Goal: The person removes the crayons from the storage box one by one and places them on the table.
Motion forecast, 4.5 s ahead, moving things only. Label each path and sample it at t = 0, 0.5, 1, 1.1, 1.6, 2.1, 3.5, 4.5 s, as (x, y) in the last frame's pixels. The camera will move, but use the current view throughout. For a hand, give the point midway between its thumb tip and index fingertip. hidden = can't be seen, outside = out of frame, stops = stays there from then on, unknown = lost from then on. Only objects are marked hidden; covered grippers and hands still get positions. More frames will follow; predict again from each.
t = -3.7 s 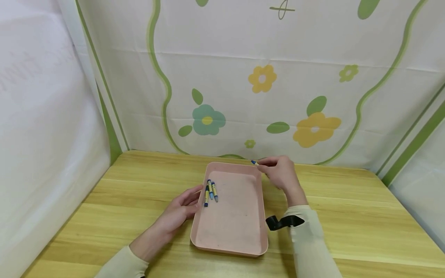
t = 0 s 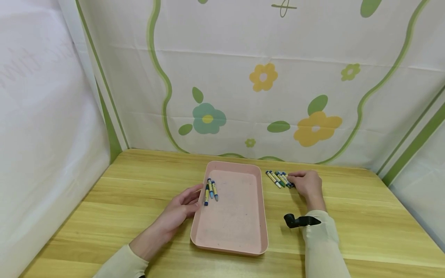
right hand: (289, 177) (287, 172) (283, 164) (281, 163) (273, 161) (262, 161) (227, 169) (213, 166)

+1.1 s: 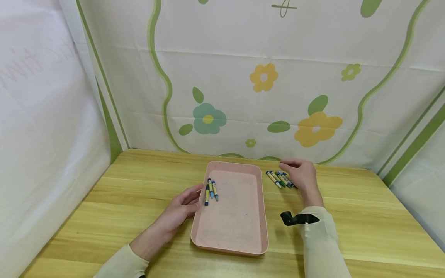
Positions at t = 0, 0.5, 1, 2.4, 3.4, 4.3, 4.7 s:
right hand: (282, 163) (274, 161) (263, 161) (227, 169) (214, 166) (212, 178) (213, 180)

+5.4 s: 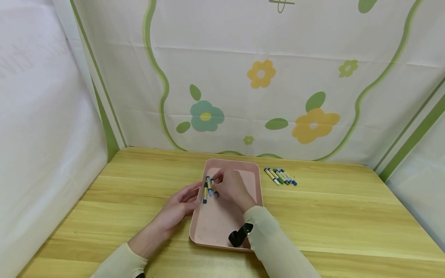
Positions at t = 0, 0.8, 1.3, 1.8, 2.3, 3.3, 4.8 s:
gray-blue crayon with yellow wrapper: (213, 188) (215, 186) (216, 179) (216, 175) (216, 175) (227, 165) (277, 159)
right hand: (212, 184) (214, 186) (215, 179) (215, 177) (215, 175) (225, 166) (277, 158)

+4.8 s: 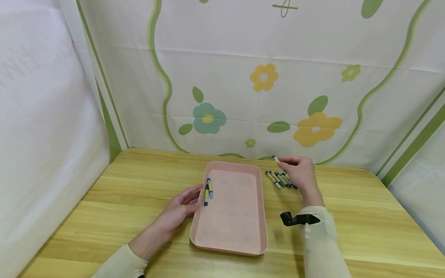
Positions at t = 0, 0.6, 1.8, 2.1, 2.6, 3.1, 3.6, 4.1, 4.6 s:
gray-blue crayon with yellow wrapper: (279, 162) (294, 161) (294, 179) stops
right hand: (279, 161) (295, 160) (295, 178) (295, 179) (296, 179) (295, 175) (292, 166) (289, 161) (281, 158)

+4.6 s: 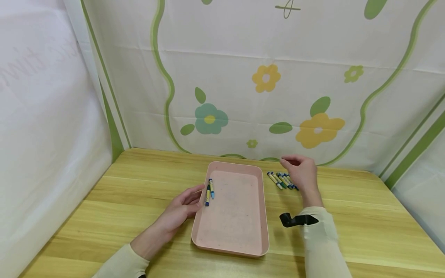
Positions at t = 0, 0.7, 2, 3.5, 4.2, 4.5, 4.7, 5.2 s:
right hand: (283, 159) (271, 158) (232, 158) (214, 176) (211, 186) stops

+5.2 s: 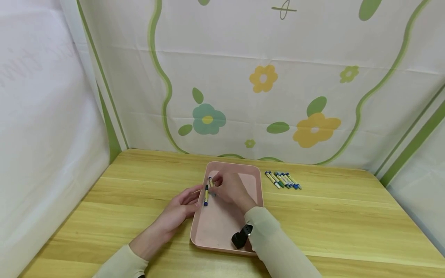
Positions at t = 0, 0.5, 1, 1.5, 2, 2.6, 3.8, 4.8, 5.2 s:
light blue crayon with yellow wrapper: (212, 186) (213, 185) (215, 182) (215, 177) (216, 175) (216, 171) (239, 162) (282, 162) (293, 169)
right hand: (209, 188) (211, 188) (214, 184) (214, 178) (214, 176) (213, 171) (240, 165) (284, 163) (294, 170)

